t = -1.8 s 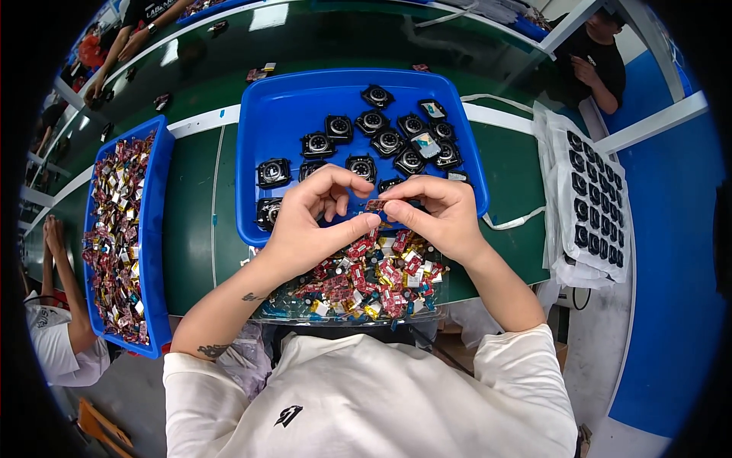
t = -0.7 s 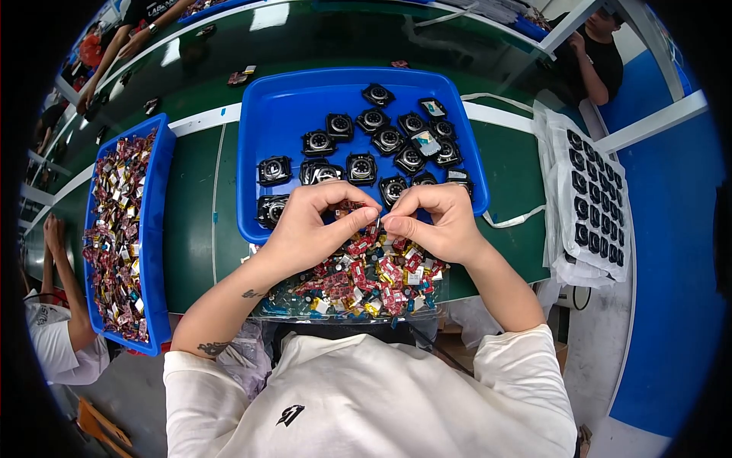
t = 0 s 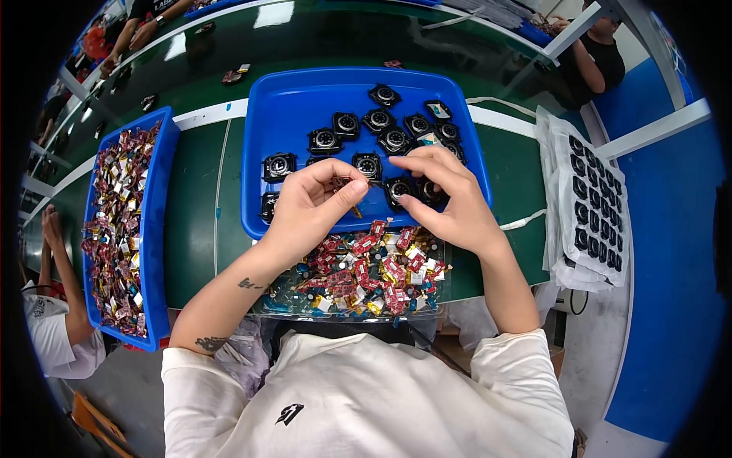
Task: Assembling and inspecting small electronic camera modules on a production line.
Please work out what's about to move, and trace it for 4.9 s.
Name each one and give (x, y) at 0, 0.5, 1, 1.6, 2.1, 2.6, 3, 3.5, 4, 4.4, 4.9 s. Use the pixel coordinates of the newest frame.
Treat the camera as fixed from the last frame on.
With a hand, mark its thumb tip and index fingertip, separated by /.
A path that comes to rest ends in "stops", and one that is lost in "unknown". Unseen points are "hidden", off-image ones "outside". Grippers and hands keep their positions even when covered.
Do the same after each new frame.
red circuit board with battery: (343, 185) (348, 188) (341, 197) (341, 197) (353, 200) (372, 194) (384, 191) (390, 196) (392, 195) (447, 90) (464, 78)
black plastic module housing: (398, 191) (402, 190) (404, 188) (380, 197) (383, 198) (393, 196) (400, 191) (403, 190) (399, 194) (451, 85) (468, 82)
left hand: (363, 186)/(367, 181) (367, 187)/(367, 184) (368, 201)/(366, 200) (364, 197)/(362, 199) (372, 203)/(374, 192) (374, 207)/(377, 193) (373, 203)/(369, 197) (371, 211)/(370, 206) (373, 201)/(348, 203) (370, 189)/(359, 197) (375, 186)/(364, 197)
right hand: (406, 202)/(398, 170) (406, 194)/(412, 176) (397, 199)/(396, 158) (380, 206)/(372, 177) (390, 193)/(377, 175) (402, 188)/(391, 171) (402, 188)/(397, 166) (398, 190)/(402, 178) (389, 204)/(396, 191) (454, 88)/(450, 79) (475, 71)/(477, 72)

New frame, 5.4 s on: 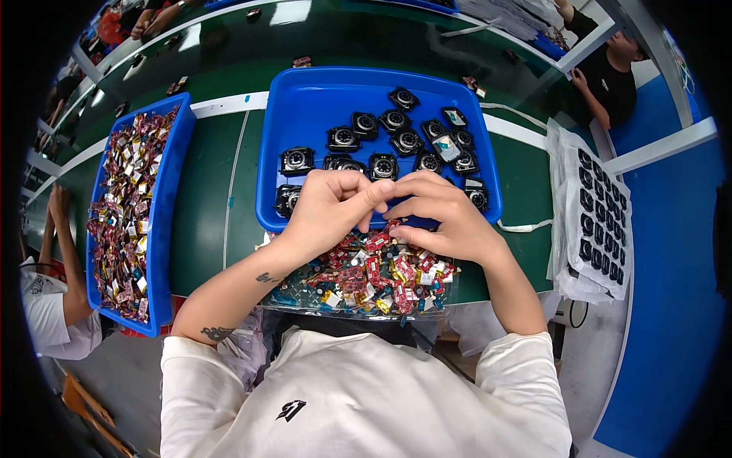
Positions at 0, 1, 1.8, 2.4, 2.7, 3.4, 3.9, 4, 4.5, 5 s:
red circuit board with battery: (395, 228) (405, 218) (415, 207) (394, 214) (385, 208) (385, 209) (366, 191) (358, 187) (343, 180) (352, 194)
left hand: (388, 190)/(380, 204) (391, 211)/(389, 206) (394, 215)/(390, 203) (390, 226)/(391, 203) (388, 224)/(385, 218) (396, 221)/(394, 214) (383, 200)/(384, 196) (378, 192)/(380, 189) (370, 176)/(375, 178) (380, 194)/(376, 195)
right hand: (402, 230)/(396, 214) (412, 258)/(409, 208) (419, 208)/(416, 199) (418, 209)/(415, 195) (422, 207)/(422, 195) (418, 213)/(420, 208) (402, 249)/(408, 244) (397, 254)/(394, 242) (389, 178)/(376, 150) (399, 175)/(385, 154)

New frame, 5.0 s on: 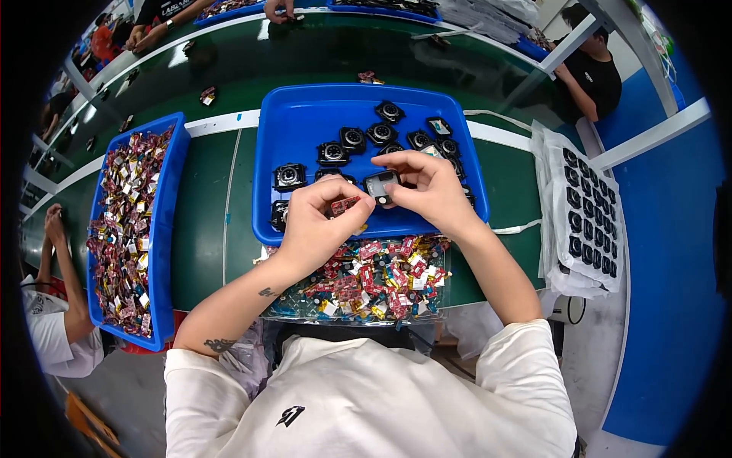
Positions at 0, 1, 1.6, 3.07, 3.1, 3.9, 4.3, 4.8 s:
red circuit board with battery: (344, 206) (344, 205) (375, 188) (448, 76) (454, 77) (437, 91) stops
black plastic module housing: (382, 187) (378, 205) (385, 195) (454, 84) (460, 85) (447, 97) hidden hidden
red circuit board with battery: hidden hidden hidden hidden hidden hidden (371, 254) (399, 224)
left hand: (372, 204)/(368, 206) (362, 203)/(359, 204) (369, 193)/(364, 194) (369, 191)/(357, 193) (371, 190)/(360, 193) (358, 171)/(359, 199) (367, 189)/(369, 192) (381, 215)/(387, 194)
right hand: (390, 185)/(376, 166) (376, 209)/(362, 188) (389, 188)/(384, 177) (453, 80)/(452, 75) (461, 74)/(461, 71) (387, 258)/(378, 247) (387, 259)/(379, 249) (403, 229)/(401, 210)

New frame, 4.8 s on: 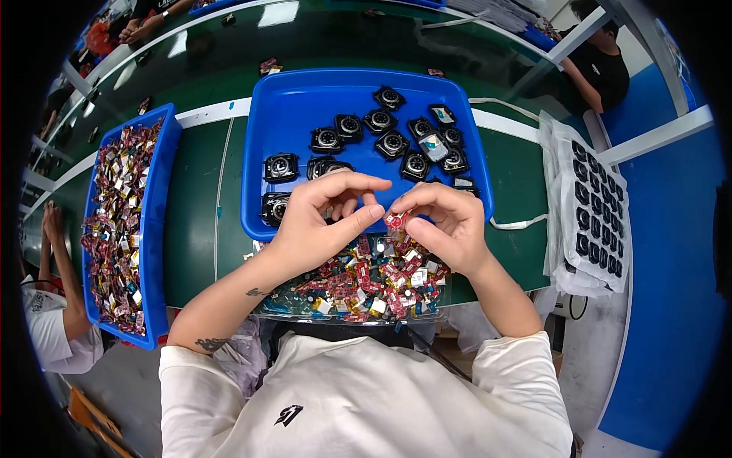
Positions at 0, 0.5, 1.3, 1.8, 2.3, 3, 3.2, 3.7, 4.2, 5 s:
red circuit board with battery: (397, 220) (390, 212) (392, 216) (399, 228) (372, 209) (351, 212) (351, 213) (339, 192) (341, 195) (339, 204)
black plastic module housing: (433, 147) (433, 147) (433, 147) (433, 147) (433, 147) (433, 147) (433, 147) (433, 147) (438, 145) (378, 195)
left hand: (377, 210)/(384, 187) (378, 215)/(374, 205) (383, 217)/(377, 200) (384, 233)/(384, 222) (378, 215)/(382, 186) (373, 220)/(375, 213) (379, 218)/(377, 213) (365, 194)/(368, 190) (368, 195)/(369, 197) (365, 202)/(363, 199)
right hand: (401, 224)/(398, 204) (397, 216)/(386, 192) (408, 220)/(395, 204) (412, 203)/(382, 208) (405, 204)/(399, 193) (404, 219)/(402, 218) (400, 214)/(397, 217) (395, 246)/(397, 233) (438, 148)/(445, 130) (383, 200)/(379, 174)

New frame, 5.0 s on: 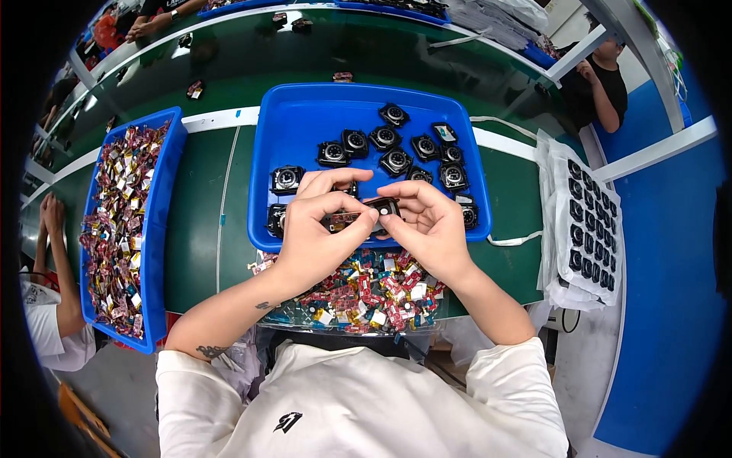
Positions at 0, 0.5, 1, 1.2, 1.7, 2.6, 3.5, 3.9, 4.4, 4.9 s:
red circuit board with battery: (343, 219) (345, 218) (362, 217) (365, 215) (387, 219) (397, 194) (410, 87) stops
black plastic module housing: (382, 211) (382, 216) (386, 215) (390, 214) (407, 210) (404, 195) (411, 90) stops
red circuit board with battery: hidden hidden hidden hidden hidden hidden hidden (364, 288) (398, 237) (392, 224)
left hand: (369, 218)/(367, 214) (364, 216)/(364, 212) (376, 219)/(375, 208) (378, 218)/(374, 206) (375, 225)/(372, 223) (380, 217)/(349, 222) (369, 181)/(350, 223) (371, 188)/(340, 223) (386, 240)/(390, 219) (383, 233)/(375, 230)
right hand: (386, 216)/(383, 190) (381, 222)/(380, 196) (392, 209)/(394, 198) (396, 210)/(404, 197) (405, 209)/(403, 192) (407, 195)/(408, 169) (452, 79)/(457, 75) (377, 293)/(370, 277) (402, 224)/(413, 212) (404, 225)/(405, 216)

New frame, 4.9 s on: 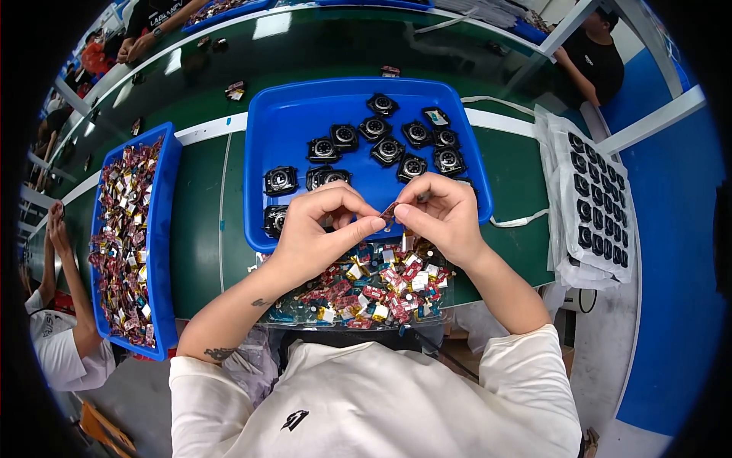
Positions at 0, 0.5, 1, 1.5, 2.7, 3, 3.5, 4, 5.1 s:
red circuit board with battery: (387, 213) (369, 212) (351, 217) (345, 217) (343, 205) (341, 209) (334, 209) (333, 208) (377, 203)
black plastic module housing: (412, 168) (412, 168) (412, 168) (412, 168) (414, 170) (425, 153) (376, 204) (374, 205) (390, 199)
left hand: (377, 223)/(370, 221) (373, 224)/(367, 197) (375, 222)/(375, 216) (372, 221)/(371, 221) (363, 210)/(367, 206) (366, 213)/(367, 211) (361, 211)/(361, 206) (359, 210)/(359, 207) (371, 212)/(369, 206)
right hand: (398, 213)/(399, 203) (399, 209)/(394, 198) (399, 213)/(399, 208) (399, 214)/(394, 215) (422, 177)/(416, 152) (431, 151)/(422, 126) (379, 210)/(374, 187) (376, 209)/(372, 190) (387, 201)/(396, 192)

